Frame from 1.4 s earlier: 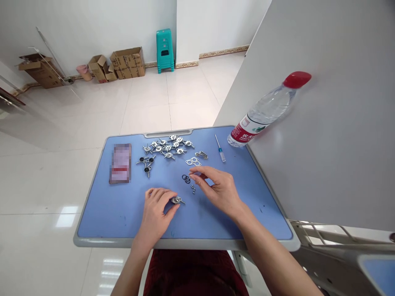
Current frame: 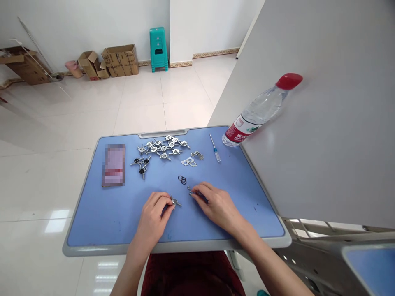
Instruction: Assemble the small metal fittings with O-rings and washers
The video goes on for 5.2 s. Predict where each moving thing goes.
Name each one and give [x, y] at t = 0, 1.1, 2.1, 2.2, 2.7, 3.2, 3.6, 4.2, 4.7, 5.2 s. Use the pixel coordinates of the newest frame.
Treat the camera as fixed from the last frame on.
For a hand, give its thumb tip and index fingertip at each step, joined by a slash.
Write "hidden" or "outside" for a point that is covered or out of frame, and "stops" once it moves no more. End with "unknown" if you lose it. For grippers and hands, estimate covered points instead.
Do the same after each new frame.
long thin metal screw: hidden hidden hidden hidden [182, 185] [180, 196] [177, 199] stops
small metal nut: [190, 193] [188, 198] [173, 202] [173, 202] hidden hidden hidden hidden hidden hidden
right hand: [195, 193]/[192, 195] [197, 199]/[190, 203] [184, 200]/[176, 205] [184, 201]/[177, 207] [184, 186]/[178, 187] [184, 186]/[182, 194] [180, 193]/[178, 202] [180, 201]/[170, 202] [183, 196]/[167, 191] [181, 197]/[169, 193]

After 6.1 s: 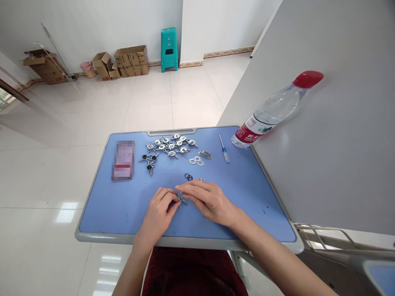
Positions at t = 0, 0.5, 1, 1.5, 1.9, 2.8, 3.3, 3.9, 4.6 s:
left hand: [178, 200]/[179, 204] [177, 201]/[179, 205] [178, 201]/[179, 204] [178, 200]/[179, 205] [178, 200]/[179, 204] [177, 202]/[178, 204] [175, 201]/[177, 193] [175, 202]/[179, 192] [177, 199]/[175, 187]
right hand: [188, 194]/[174, 189] [186, 194]/[175, 187] [185, 196]/[171, 187] [187, 195]/[174, 189] [187, 196]/[173, 189] [186, 194]/[177, 190] [189, 196]/[177, 192] [187, 189]/[180, 183] [194, 178]/[187, 172]

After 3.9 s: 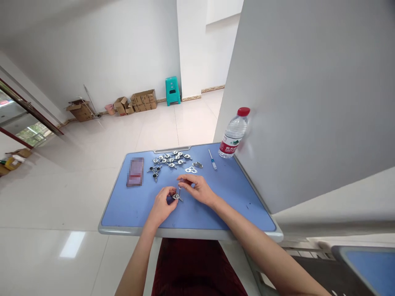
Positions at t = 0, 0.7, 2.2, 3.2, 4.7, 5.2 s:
right hand: [179, 183]/[176, 181] [184, 176]/[181, 174] [172, 187]/[163, 183] [171, 187]/[171, 188] [172, 186]/[167, 183] [171, 188]/[165, 187]

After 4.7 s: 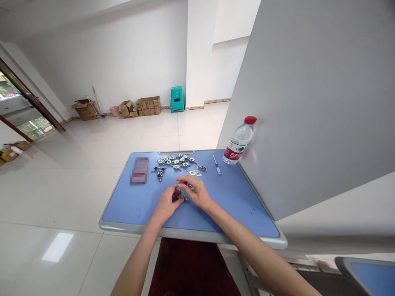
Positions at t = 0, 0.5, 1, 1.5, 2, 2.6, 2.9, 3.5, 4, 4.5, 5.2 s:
right hand: [179, 184]/[174, 181] [178, 186]/[172, 184] [179, 185]/[174, 183] [178, 187]/[170, 182] [179, 185]/[173, 181] [185, 182]/[181, 177] [185, 184]/[180, 180] [184, 185]/[183, 184] [184, 186]/[177, 181] [185, 183]/[182, 184] [185, 184]/[180, 182]

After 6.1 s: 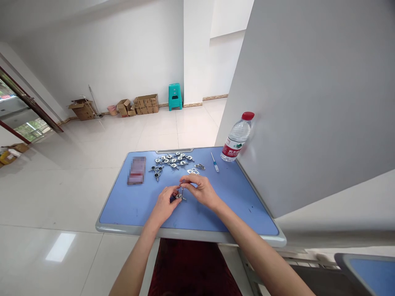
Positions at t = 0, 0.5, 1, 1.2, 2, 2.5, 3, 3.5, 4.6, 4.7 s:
right hand: [182, 182]/[179, 183] [182, 183]/[177, 180] [182, 185]/[174, 181] [182, 184]/[176, 181] [183, 184]/[176, 182] [179, 187]/[171, 184] [178, 188]/[170, 187] [176, 188]/[167, 185] [178, 187]/[174, 188] [178, 187]/[174, 188]

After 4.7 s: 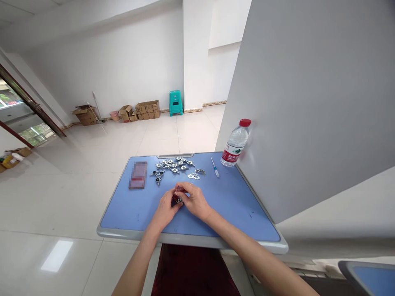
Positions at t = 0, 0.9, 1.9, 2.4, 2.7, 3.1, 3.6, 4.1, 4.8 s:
right hand: [179, 191]/[175, 192] [178, 192]/[171, 187] [178, 192]/[171, 184] [178, 190]/[171, 182] [179, 190]/[173, 181] [180, 189]/[173, 180] [181, 188]/[175, 181] [185, 186]/[180, 180] [185, 187]/[179, 182]

